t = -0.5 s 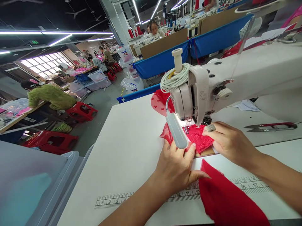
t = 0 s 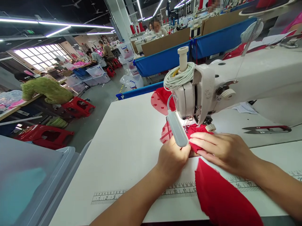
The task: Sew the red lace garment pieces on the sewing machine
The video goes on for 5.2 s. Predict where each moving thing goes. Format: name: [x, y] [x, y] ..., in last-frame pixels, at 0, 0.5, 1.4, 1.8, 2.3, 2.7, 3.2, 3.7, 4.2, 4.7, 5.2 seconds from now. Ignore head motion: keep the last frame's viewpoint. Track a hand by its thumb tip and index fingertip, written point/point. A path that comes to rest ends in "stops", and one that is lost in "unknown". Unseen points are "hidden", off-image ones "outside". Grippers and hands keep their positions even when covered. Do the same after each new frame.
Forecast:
red lace garment piece: [222, 198] [222, 198] [222, 198] [222, 198] [222, 198] [222, 198] [222, 198] [222, 198] [222, 198] [222, 198] [221, 181]
left hand: [179, 146]/[184, 155] [185, 139]/[189, 147] [188, 144]/[193, 144] [183, 146]/[188, 149] [214, 177]/[196, 148] [214, 176]/[195, 146] [210, 170]/[193, 143] [211, 174]/[191, 141] [213, 176]/[189, 142] [215, 175]/[191, 142] [211, 175]/[190, 141]
right hand: [203, 146]/[192, 141] [197, 141]/[195, 144] [198, 144]/[194, 146] [201, 141]/[197, 139] [207, 138]/[206, 146] [208, 136]/[206, 146] [206, 134]/[204, 142] [208, 136]/[198, 141] [208, 143]/[197, 146] [206, 142]/[197, 147] [207, 139]/[199, 145]

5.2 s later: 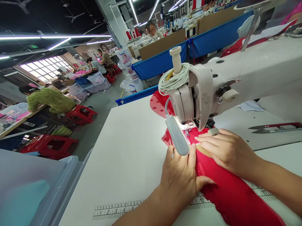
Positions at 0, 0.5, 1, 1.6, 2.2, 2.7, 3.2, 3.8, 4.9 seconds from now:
red lace garment piece: [189, 135] [187, 134] [187, 132] [184, 132] [185, 132] [171, 118] [165, 135] [161, 165] [155, 147]
red lace garment piece: [231, 195] [234, 195] [234, 195] [232, 191] [234, 193] [230, 186] [225, 184] [236, 218] [228, 181]
left hand: [220, 183]/[193, 145] [217, 178]/[193, 143] [207, 169]/[193, 143] [205, 166]/[192, 142] [206, 166]/[192, 142] [184, 148]/[180, 136] [158, 135]/[151, 136] [150, 169]/[162, 160] [137, 159]/[139, 146]
right hand: [211, 143]/[203, 149] [211, 141]/[203, 148] [213, 141]/[208, 151] [208, 139]/[200, 143] [208, 137]/[205, 145] [210, 139]/[199, 140] [209, 145]/[201, 150] [206, 183]/[197, 190] [184, 189]/[180, 190]

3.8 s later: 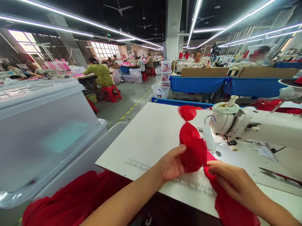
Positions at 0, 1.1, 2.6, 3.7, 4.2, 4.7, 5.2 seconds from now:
red lace garment piece: [193, 148] [184, 140] [194, 144] [192, 155] [189, 151] [191, 154] [189, 154]
red lace garment piece: [229, 201] [231, 182] [237, 206] [227, 182] stops
left hand: [186, 146]/[192, 147] [170, 141]/[175, 134] [190, 136]/[189, 138] [188, 147]/[180, 159] [178, 129]/[181, 129] [182, 132]/[187, 133] [183, 130]/[184, 131]
right hand: [217, 173]/[208, 176] [197, 172]/[192, 174] [212, 159]/[223, 173] [189, 162]/[202, 169] [197, 154]/[200, 171] [196, 154]/[189, 155] [185, 159]/[189, 170]

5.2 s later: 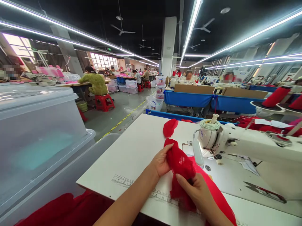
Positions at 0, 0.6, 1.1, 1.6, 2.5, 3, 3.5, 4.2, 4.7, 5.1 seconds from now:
red lace garment piece: [180, 168] [182, 165] [178, 168] [174, 174] [176, 174] [174, 172] [172, 177] [173, 180] [170, 178] [168, 178]
left hand: [175, 144]/[176, 145] [176, 144]/[178, 142] [174, 140]/[176, 141] [179, 158]/[176, 163] [169, 142]/[170, 145] [171, 139]/[169, 144] [178, 161]/[177, 166] [176, 152]/[174, 158] [171, 144]/[168, 157] [168, 147]/[166, 158]
right hand: [176, 174]/[181, 186] [180, 171]/[183, 184] [176, 176]/[187, 190] [181, 175]/[180, 164] [180, 181]/[174, 177] [175, 188]/[172, 190] unknown

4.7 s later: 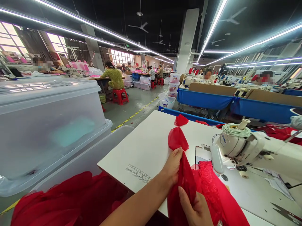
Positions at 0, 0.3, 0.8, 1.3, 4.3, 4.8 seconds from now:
red lace garment piece: [183, 179] [181, 178] [175, 179] [162, 153] [197, 143] [197, 143]
red lace garment piece: [222, 198] [222, 198] [222, 198] [222, 198] [222, 198] outside
left hand: [186, 144]/[181, 157] [184, 147]/[179, 157] [176, 148]/[175, 158] [160, 128]/[164, 129] outside outside

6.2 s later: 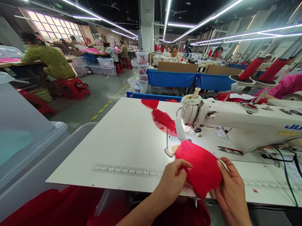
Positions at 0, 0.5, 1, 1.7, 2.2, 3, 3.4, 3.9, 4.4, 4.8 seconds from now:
red lace garment piece: [199, 167] [188, 169] [195, 170] [192, 175] [192, 178] [195, 174] [192, 179] [191, 171] [195, 172] [195, 173]
left hand: [186, 173]/[191, 166] [192, 158]/[182, 168] [187, 151]/[194, 156] [192, 161]/[184, 165] [184, 157]/[181, 160] [182, 161]/[185, 164] [183, 163]/[184, 165] [172, 142]/[168, 144] [175, 148]/[177, 149] [177, 149]/[179, 146]
right hand: [216, 160]/[217, 158] [190, 174]/[185, 174] [204, 156]/[188, 158] [203, 174]/[197, 170] [195, 159]/[195, 160] [197, 146]/[197, 145] [186, 149]/[180, 152] [188, 152]/[179, 146] [189, 152]/[180, 146] [191, 151]/[180, 145]

